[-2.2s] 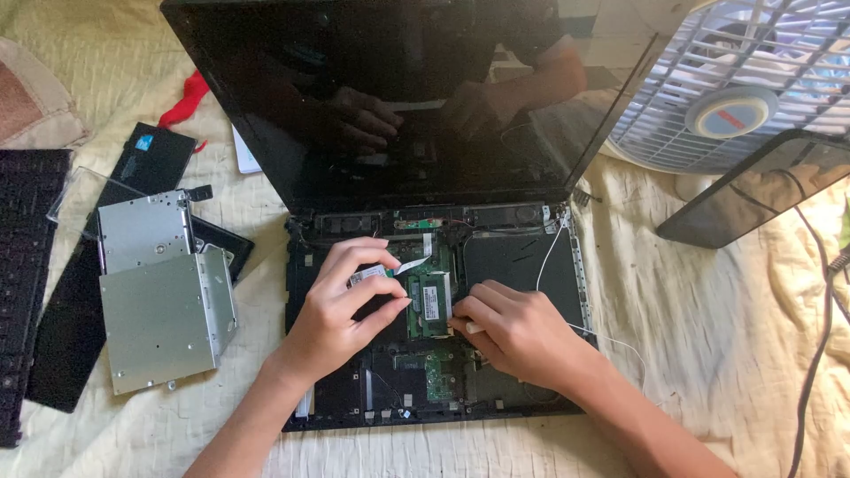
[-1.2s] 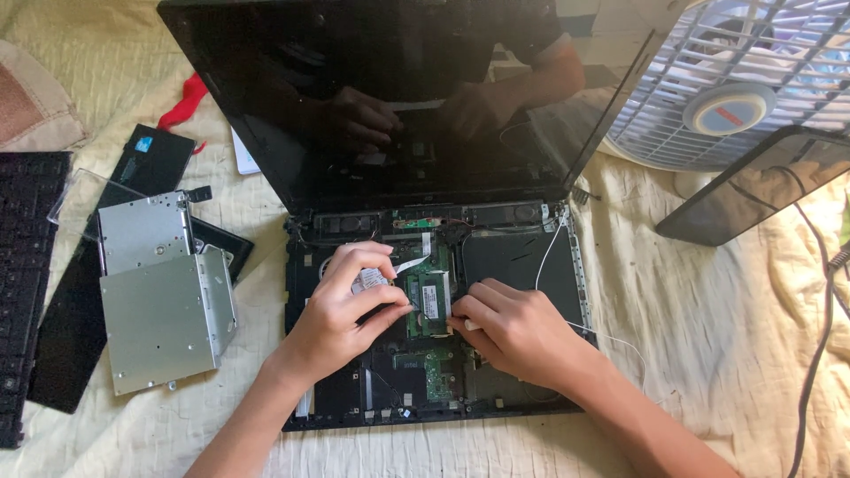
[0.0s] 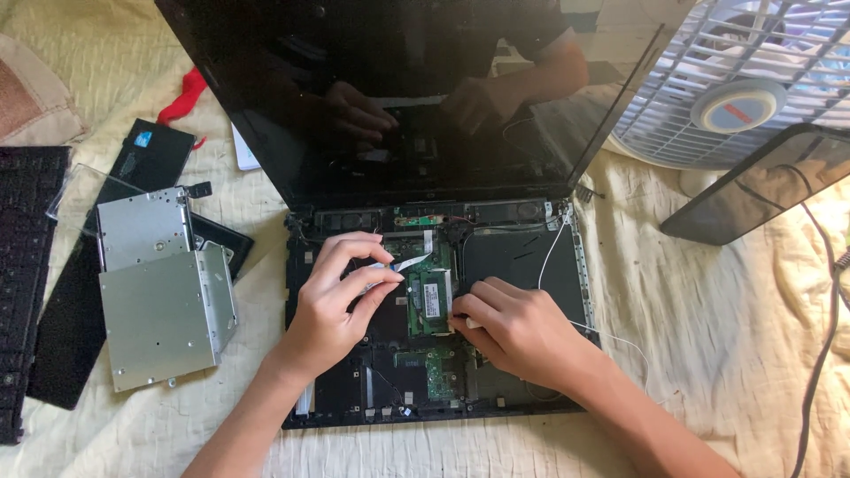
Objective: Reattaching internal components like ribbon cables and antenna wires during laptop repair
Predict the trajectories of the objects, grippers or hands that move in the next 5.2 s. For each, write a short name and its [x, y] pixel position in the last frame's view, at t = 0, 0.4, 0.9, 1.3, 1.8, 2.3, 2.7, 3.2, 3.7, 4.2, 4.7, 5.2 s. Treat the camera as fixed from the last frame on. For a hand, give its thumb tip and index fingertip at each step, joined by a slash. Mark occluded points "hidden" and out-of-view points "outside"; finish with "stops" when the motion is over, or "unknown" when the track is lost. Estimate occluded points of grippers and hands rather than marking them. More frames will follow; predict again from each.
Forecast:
small white screwdriver: [471, 323] [471, 324] [534, 290] [514, 282] [512, 278] [510, 277] [532, 284] [550, 272] [548, 283] [544, 290] [525, 296] [434, 314]
wireless card with white label: [372, 272] [381, 277] [371, 277] [371, 280] [365, 277] [363, 275] [369, 277] [360, 291] stops
left hand: [396, 275]/[400, 277] [379, 263]/[402, 253] [383, 268]/[375, 260] [399, 282]/[380, 260] [387, 270]/[383, 258] [385, 268]/[383, 255] [392, 268]/[389, 261] [446, 421]/[437, 423] [414, 353]/[418, 357] [393, 335]/[386, 368] [370, 339]/[366, 360] [340, 324]/[356, 340]
right hand: [458, 314]/[459, 314] [457, 313]/[452, 306] [512, 283]/[484, 276] [503, 276]/[496, 281] [498, 272]/[497, 274] [492, 272]/[494, 278] [510, 262]/[517, 306] [542, 243]/[527, 277] [545, 248]/[520, 280] [530, 258]/[515, 292] [512, 273]/[497, 300] [424, 266]/[435, 347]

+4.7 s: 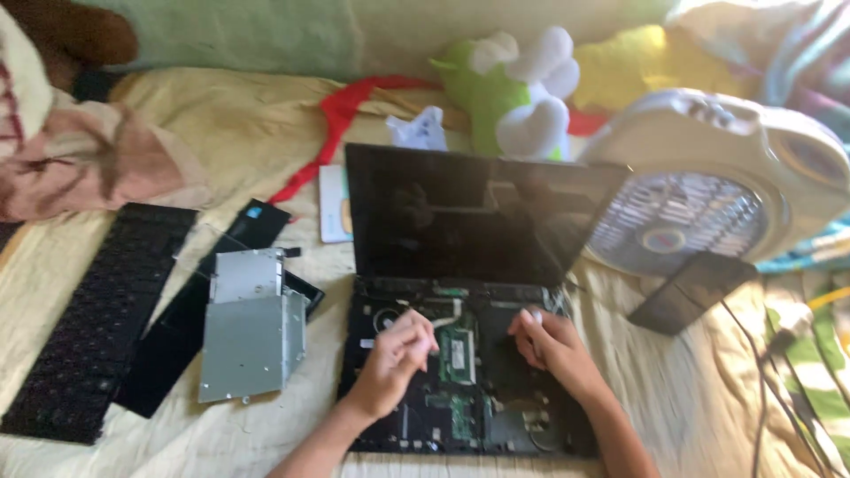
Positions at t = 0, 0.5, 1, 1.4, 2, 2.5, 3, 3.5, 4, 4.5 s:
small white screwdriver: [535, 333] [475, 331] [450, 311] [448, 309] [445, 310] [431, 317] stops
left hand: [430, 344]/[420, 364] [413, 328]/[420, 344] [393, 312]/[407, 326] [400, 308]/[411, 324] [396, 306]/[413, 312] [391, 303]/[406, 305] [390, 300]/[402, 301] stops
right hand: [527, 314]/[514, 336] [473, 295]/[473, 357] [459, 304]/[442, 308] [455, 305]/[439, 304] [446, 312]/[435, 305] [425, 333]/[421, 305] stops

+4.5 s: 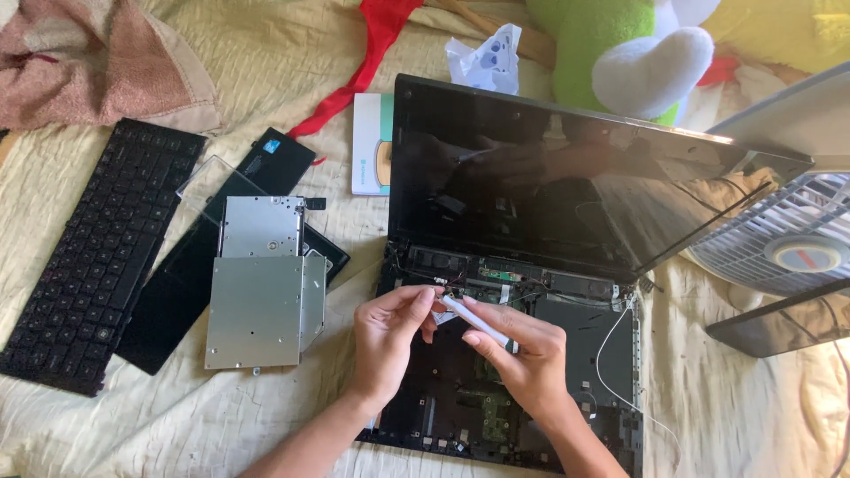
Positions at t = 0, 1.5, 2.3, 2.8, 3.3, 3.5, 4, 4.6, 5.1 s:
small white screwdriver: [474, 320] [475, 319] [475, 315] [525, 305] [556, 265] [545, 259] [547, 263] [540, 261] [539, 262]
left hand: [430, 300]/[443, 293] [436, 304]/[449, 299] [435, 305]/[445, 296] [453, 309]/[457, 312] [482, 334]/[485, 332] stops
right hand: [463, 339]/[467, 300] [469, 327]/[474, 304] [466, 327]/[473, 300] [517, 305]/[533, 300] [539, 269]/[556, 264] [531, 266]/[542, 257] [541, 260]/[555, 256] [532, 262]/[544, 255] [531, 264]/[545, 254]

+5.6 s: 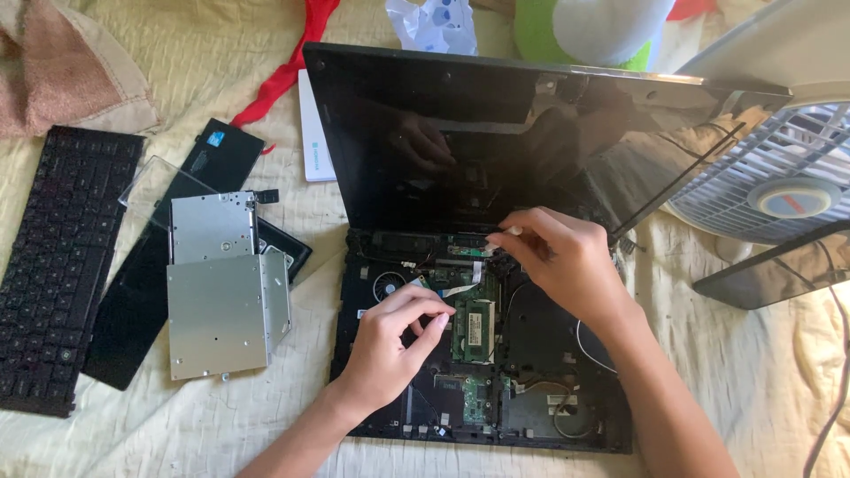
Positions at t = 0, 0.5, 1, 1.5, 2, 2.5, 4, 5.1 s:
small white screwdriver: [503, 238] [483, 245] [479, 245] [475, 243] [478, 246] [513, 246] [507, 283] [546, 266]
white ribbon cable with blue tip: [466, 287] [466, 287] [466, 287] [466, 287] [466, 287] [466, 287] [466, 287] [488, 289]
left hand: [446, 322]/[453, 317] [445, 323]/[451, 316] [443, 321]/[451, 317] [445, 321]/[450, 317] [443, 321]/[450, 317] [436, 313]/[447, 310] [416, 294]/[415, 279] [453, 278]/[451, 282]
right hand: [498, 240]/[509, 227] [498, 246]/[496, 234] [484, 245]/[492, 236] [515, 261]/[478, 233] [482, 241]/[503, 247] [511, 248]/[513, 245] [501, 278]/[500, 270] [538, 263]/[524, 269]

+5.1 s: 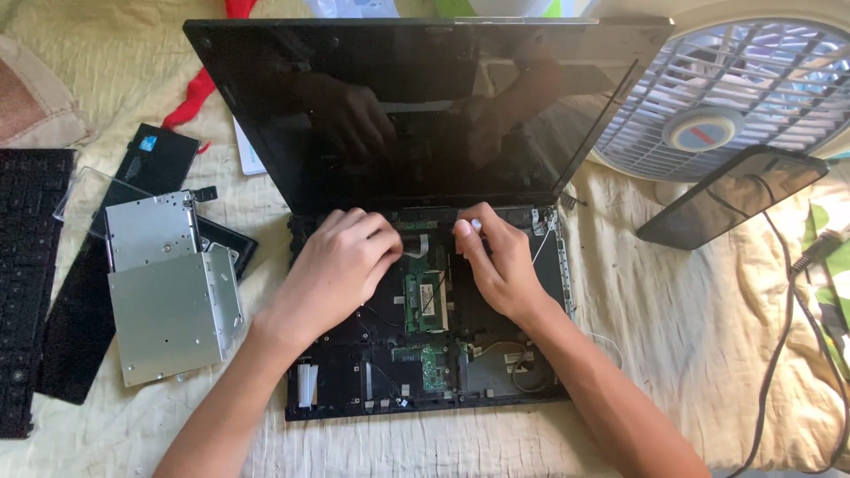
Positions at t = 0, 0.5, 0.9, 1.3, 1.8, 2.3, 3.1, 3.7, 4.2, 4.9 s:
small white screwdriver: [474, 226] [474, 223] [462, 237] [448, 242] [452, 249] [451, 253] [456, 239] [452, 242] [449, 246] [450, 251]
white ribbon cable with blue tip: [417, 254] [413, 219] [415, 229] [420, 233] [417, 235] [410, 239] [415, 236] [419, 241] [411, 241] [407, 254]
left hand: [392, 252]/[391, 256] [406, 201]/[413, 194] [407, 206]/[408, 196] [405, 215]/[413, 203] [402, 231]/[414, 210] [393, 232]/[403, 216] [399, 223]/[408, 220] [409, 237]/[417, 226] [400, 237]/[400, 231] [378, 227]/[383, 249]
right hand: [464, 223]/[455, 232] [461, 222]/[451, 222] [445, 233]/[437, 226] [439, 240]/[427, 229] [437, 241]/[425, 235] [433, 253]/[426, 241] [441, 234]/[430, 233] [439, 237]/[426, 230] [434, 244]/[419, 230] [442, 245]/[425, 241]

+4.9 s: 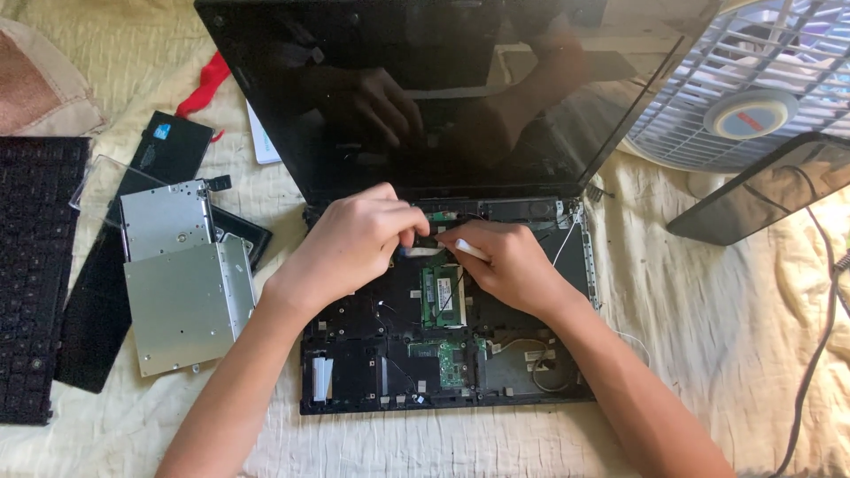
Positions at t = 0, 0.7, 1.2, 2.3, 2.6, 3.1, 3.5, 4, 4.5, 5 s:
small white screwdriver: [469, 248] [490, 227] [481, 230] [475, 242] [478, 237] [476, 238] [475, 239] [472, 241] [473, 243] [485, 244]
white ribbon cable with blue tip: [424, 251] [437, 248] [435, 248] [442, 243] stops
left hand: [395, 224]/[400, 246] [423, 255]/[417, 256] [410, 245]/[423, 239] [438, 253]/[451, 234] [436, 251]/[448, 231] [434, 247]/[447, 227] [433, 248]/[444, 223] [432, 247]/[441, 224] [433, 243]/[444, 225] [428, 232]/[441, 226]
right hand: [461, 242]/[443, 238] [474, 217]/[471, 238] [461, 231]/[468, 229] [467, 241]/[461, 247] [469, 238]/[463, 242] [469, 237]/[463, 240] [465, 239]/[458, 239] [462, 240]/[455, 240] [462, 240]/[456, 244] [472, 235]/[471, 247]

